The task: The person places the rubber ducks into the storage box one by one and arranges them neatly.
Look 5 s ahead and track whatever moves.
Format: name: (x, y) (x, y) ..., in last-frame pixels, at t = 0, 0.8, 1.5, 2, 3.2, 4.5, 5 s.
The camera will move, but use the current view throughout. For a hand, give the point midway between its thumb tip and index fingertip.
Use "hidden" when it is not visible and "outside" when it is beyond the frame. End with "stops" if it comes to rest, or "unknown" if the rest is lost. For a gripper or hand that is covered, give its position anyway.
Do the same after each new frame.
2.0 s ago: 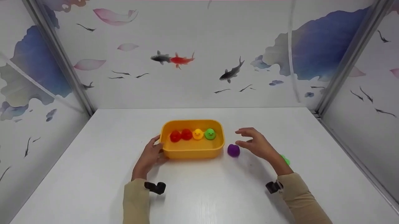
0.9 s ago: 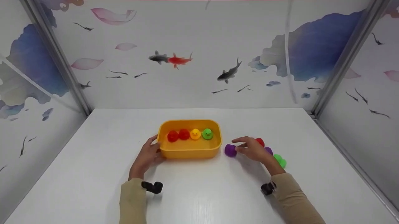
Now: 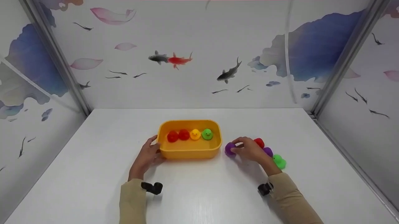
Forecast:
purple rubber duck: (231, 150) (219, 142) (192, 138) (180, 138) (170, 145) stops
right hand: (234, 147) (223, 141) (194, 138) (183, 137) (172, 145) (218, 134) (247, 133)

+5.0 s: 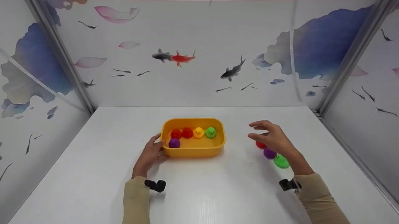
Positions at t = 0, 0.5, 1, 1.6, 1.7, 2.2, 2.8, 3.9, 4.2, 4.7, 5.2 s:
green rubber duck: (281, 161) (281, 161) (281, 161) (281, 161) (281, 161) (282, 160) (277, 150) (245, 144) (239, 142) (223, 134) (209, 134)
right hand: (251, 131) (270, 136) (280, 145) (283, 153) (282, 155) (281, 156) (278, 146) (248, 142) (242, 140) (226, 133) (213, 132)

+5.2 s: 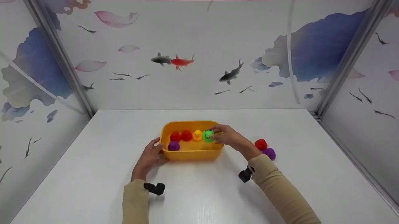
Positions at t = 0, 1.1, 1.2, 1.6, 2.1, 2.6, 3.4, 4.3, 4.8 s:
green rubber duck: (208, 136) (189, 145) stops
right hand: (212, 135) (194, 144) (193, 144) (191, 146) (191, 144) (193, 141) (230, 132) (261, 128) (264, 136)

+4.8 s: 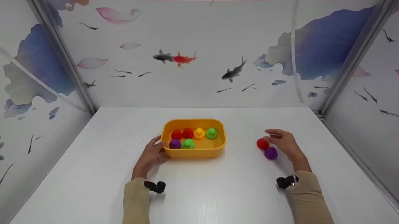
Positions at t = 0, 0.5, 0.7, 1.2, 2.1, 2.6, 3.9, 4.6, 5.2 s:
red rubber duck: (262, 144) (262, 144) (262, 143) (263, 143) (250, 135) (237, 135) (200, 137) (200, 144) (200, 144)
right hand: (267, 135) (265, 140) (265, 141) (265, 141) (252, 134) (240, 133) (203, 137) (203, 142) (203, 140)

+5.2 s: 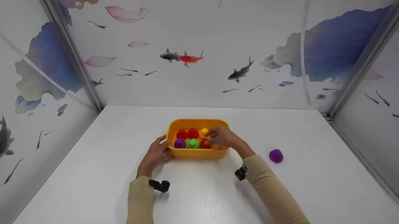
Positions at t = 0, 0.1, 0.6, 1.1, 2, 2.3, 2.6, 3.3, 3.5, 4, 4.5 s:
purple rubber duck: (276, 156) (276, 156) (276, 156) (276, 156) (276, 156) (276, 156) (277, 156) (273, 152) (270, 148) (261, 144) (248, 144)
right hand: (208, 141) (211, 140) (232, 136) (253, 137) (275, 146) (277, 150) (277, 153) (274, 148) (271, 144) (262, 140) (249, 141)

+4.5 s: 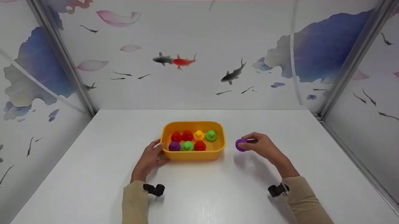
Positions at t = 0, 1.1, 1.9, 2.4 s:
purple rubber duck: (241, 145) (217, 139) (213, 145) (213, 146)
right hand: (243, 142) (219, 138) (216, 143) (214, 143)

